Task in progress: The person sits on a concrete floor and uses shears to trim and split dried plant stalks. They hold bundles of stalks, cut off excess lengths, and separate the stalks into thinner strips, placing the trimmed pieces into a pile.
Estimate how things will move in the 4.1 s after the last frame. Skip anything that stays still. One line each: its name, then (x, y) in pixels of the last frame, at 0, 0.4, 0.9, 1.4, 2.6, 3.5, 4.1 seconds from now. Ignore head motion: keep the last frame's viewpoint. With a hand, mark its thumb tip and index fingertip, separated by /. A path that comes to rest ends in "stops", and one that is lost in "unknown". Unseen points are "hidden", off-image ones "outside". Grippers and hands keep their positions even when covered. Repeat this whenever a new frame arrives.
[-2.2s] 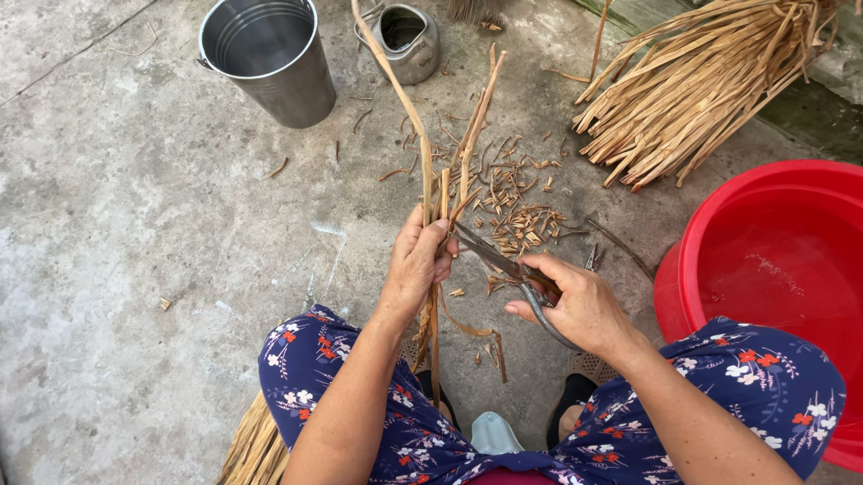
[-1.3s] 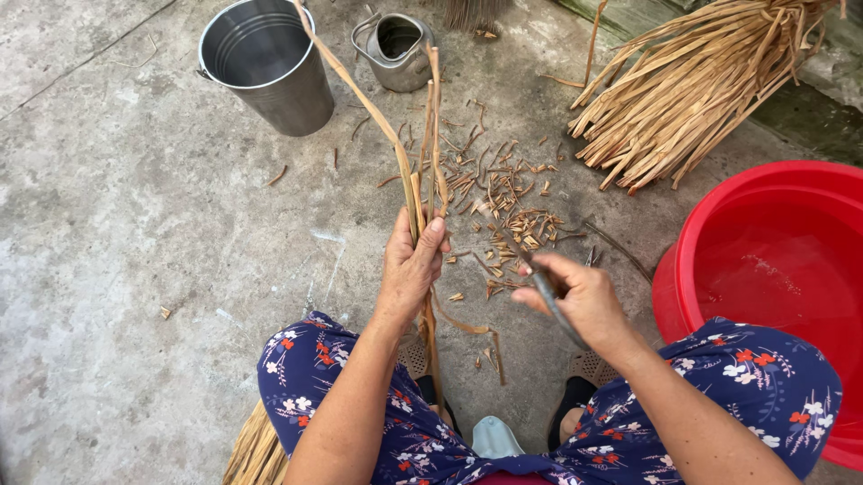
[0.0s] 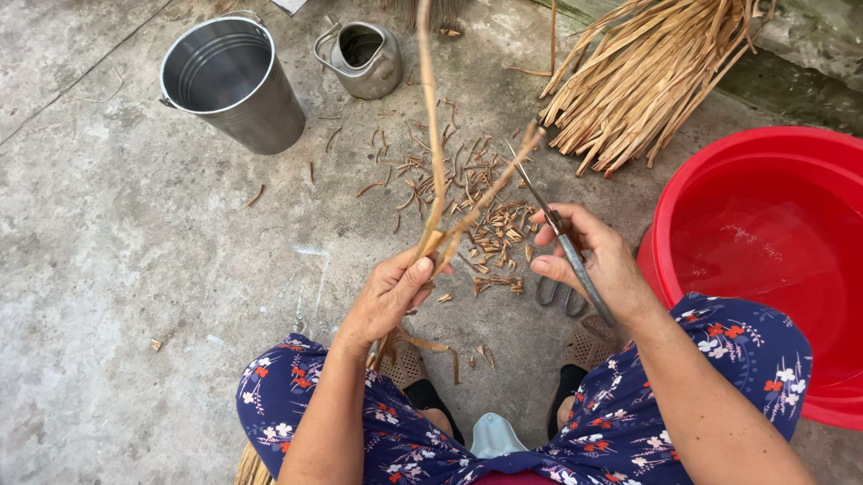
large metal shears: (562, 237) (587, 217) (614, 197) (497, 299) (474, 283) (600, 164) (596, 218)
small bunch of thin dried stalks: (431, 240) (445, 247) (447, 259) (375, 246) (386, 222) (479, 240) (269, 437)
left hand: (429, 261)/(451, 270) (436, 274)/(453, 282) (427, 290)/(447, 294) (372, 268)/(401, 278) (385, 231)/(415, 236) (496, 276)/(502, 273) (221, 452)/(237, 442)
right hand: (534, 266)/(540, 221) (556, 245)/(562, 219) (584, 213)/(584, 203) (495, 323)/(467, 318) (454, 320)/(453, 270) (566, 167)/(565, 154) (600, 180)/(580, 189)

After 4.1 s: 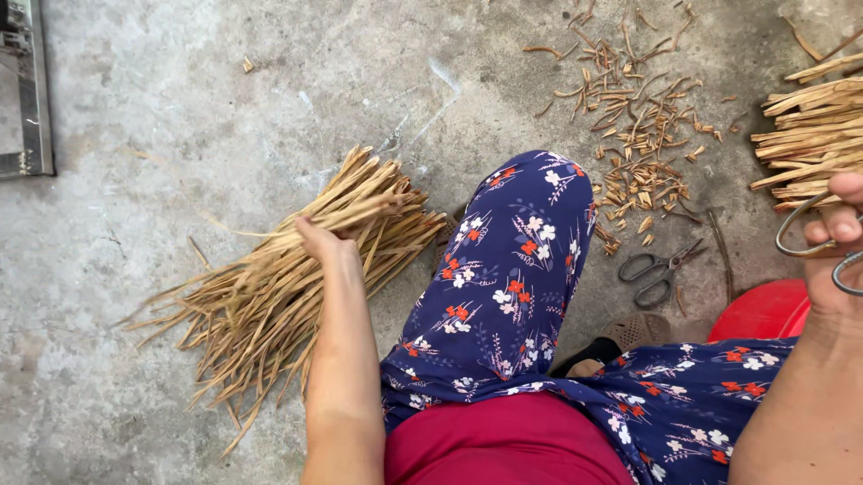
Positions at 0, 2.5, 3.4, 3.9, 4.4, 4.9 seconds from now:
large metal shears: (833, 242) outside outside (861, 151) outside (819, 172)
large bundle of dried stalks: (816, 135) outside (569, 60) (627, 135) (610, 108) (660, 121)
single long dried stalk strand: hidden hidden (660, 95) (689, 197) (694, 176) hidden
left hand: (286, 205)/(301, 206) (730, 161)/(732, 145) outside (728, 107)/(734, 99) (752, 114)/(751, 82) (740, 198)/(770, 127)
right hand: outside/(849, 201) outside outside (788, 155)/(847, 134) (802, 155)/(853, 116) (760, 152)/outside

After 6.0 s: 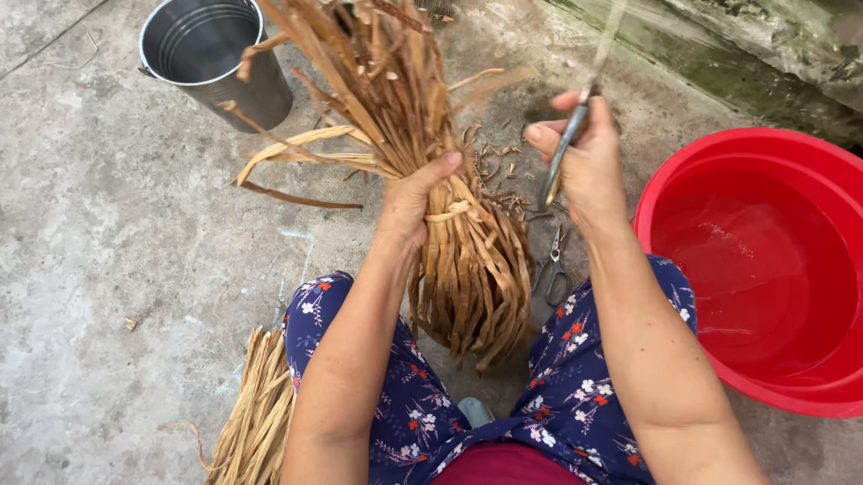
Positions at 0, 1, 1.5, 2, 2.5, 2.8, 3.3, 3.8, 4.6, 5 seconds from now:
large metal shears: (577, 115) (473, 201) (493, 184) (482, 184) (491, 171) (494, 166) (512, 165) (514, 222) (499, 185) (484, 175)
large bundle of dried stalks: (431, 182) (420, 178) (418, 178) (419, 181) (419, 180) (421, 186) (422, 184) (383, 170) (397, 177) (403, 175)
single long dried stalk strand: (452, 212) (443, 217) (440, 214) (441, 219) (442, 220) (448, 227) (446, 228) (437, 224) (437, 225) (447, 220)
left hand: (460, 161)/(447, 135) (440, 161)/(422, 139) (433, 163)/(419, 141) (438, 167)/(429, 150) (438, 171)/(432, 152) (447, 179)/(435, 153) (453, 184)/(438, 157) (391, 151)/(370, 136) (416, 161)/(387, 139) (426, 162)/(405, 140)
right hand: (518, 136)/(543, 107) (466, 218)/(479, 190) (466, 213)/(481, 194) (465, 211)/(482, 188) (473, 201)/(490, 178) (470, 191)/(482, 166) (480, 188)/(501, 164) (497, 255)/(495, 227) (459, 210)/(478, 190) (465, 203)/(482, 180)

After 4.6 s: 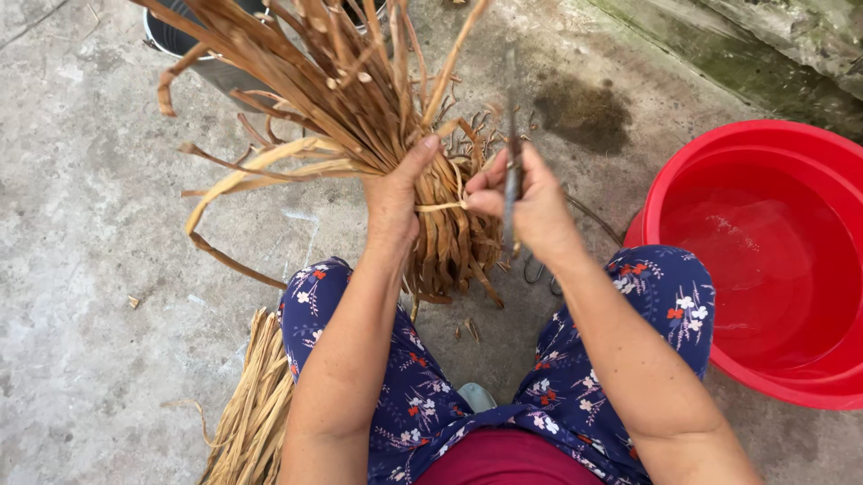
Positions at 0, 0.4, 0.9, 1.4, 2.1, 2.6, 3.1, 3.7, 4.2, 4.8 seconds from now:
large metal shears: (512, 168) (498, 158) (514, 162) (543, 167) (733, 138) (802, 175) (796, 239) (791, 258) (776, 241) (756, 167)
large bundle of dried stalks: (407, 159) (413, 157) (410, 157) (396, 152) (380, 137) (394, 172) (414, 193) stops
single long dried stalk strand: (452, 205) (460, 202) (467, 211) (479, 219) (531, 133) (597, 243) stops
handful of dried stalks: hidden hidden hidden hidden hidden hidden hidden hidden (414, 299) (470, 180)
left hand: (429, 141)/(400, 118) (440, 143)/(418, 120) (436, 139)/(416, 117) (422, 134)/(407, 117) (406, 111)/(398, 93) (311, 120)/(304, 150) (414, 210)/(413, 210) (424, 288)/(438, 268) (425, 294)/(428, 280) (478, 207)/(474, 201)
right hand: (472, 193)/(491, 172) (477, 186)/(495, 163) (480, 194)/(493, 175) (517, 187)/(512, 170) (696, 119)/(706, 110) (783, 149)/(774, 153) (824, 184)/(805, 166) (814, 204)/(791, 185) (781, 188)/(769, 178) (726, 148)/(717, 139)

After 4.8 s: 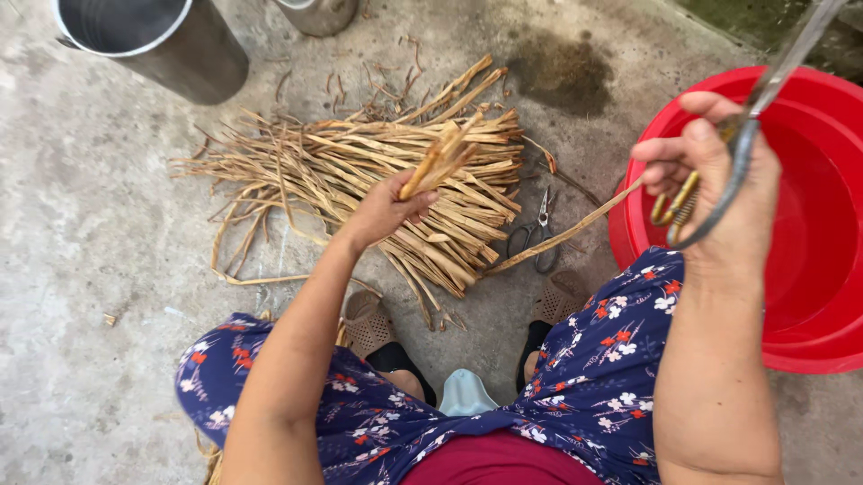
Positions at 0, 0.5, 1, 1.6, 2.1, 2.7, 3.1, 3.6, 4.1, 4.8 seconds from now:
large metal shears: (735, 141) (637, 150) (678, 136) (673, 158) (536, 210) (415, 104) (393, 115) (413, 192) (385, 146) (489, 207)
large bundle of dried stalks: (384, 175) (384, 175) (384, 175) (384, 175) (384, 175) (367, 185) (368, 173) (375, 203) (338, 169) (339, 171)
single long dried stalk strand: (573, 230) (573, 230) (573, 230) (573, 230) (573, 230) (573, 230) (573, 230) (573, 230) (523, 179) (581, 141)
handful of dried stalks: (431, 168) (239, 153) (405, 226) (391, 261) (388, 264) hidden hidden hidden hidden hidden
left hand: (442, 198)/(439, 191) (280, 145)/(250, 129) (460, 229)/(461, 217) (427, 257)/(428, 212) (399, 257)/(375, 280) (342, 231)/(324, 270) (373, 193)/(345, 226) (393, 202)/(362, 226) (348, 178)/(353, 198) (393, 239)/(399, 206)
right hand: (700, 121)/(691, 110) (603, 135)/(598, 115) (636, 124)/(632, 113) (635, 143)/(633, 130) (509, 217)/(509, 198) (396, 122)/(413, 90) (378, 133)/(386, 102) (388, 197)/(402, 182) (369, 156)/(385, 132) (466, 194)/(474, 194)

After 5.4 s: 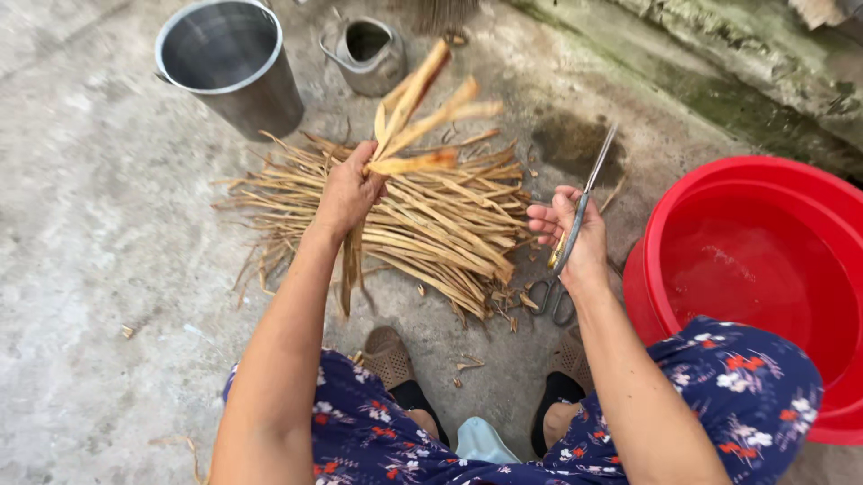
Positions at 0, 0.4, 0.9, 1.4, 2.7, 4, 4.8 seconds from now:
large metal shears: (580, 209) (571, 204) (542, 225) (641, 213) (628, 222) (603, 216) (630, 205)
handful of broad dried stalks: (382, 155) (488, 253) (513, 259) (493, 256) (514, 289) (513, 274) (496, 270)
left hand: (395, 166)/(396, 148) (489, 231)/(519, 247) (526, 283)/(521, 232) (508, 235)/(522, 225) (540, 286)/(552, 280) (541, 269)/(542, 254) (518, 257)/(524, 244)
right hand: (560, 192)/(556, 189) (543, 225)/(538, 179) (500, 251)/(517, 199) (582, 213)/(611, 186) (586, 218)/(611, 175) (563, 246)/(589, 200) (590, 229)/(620, 168)

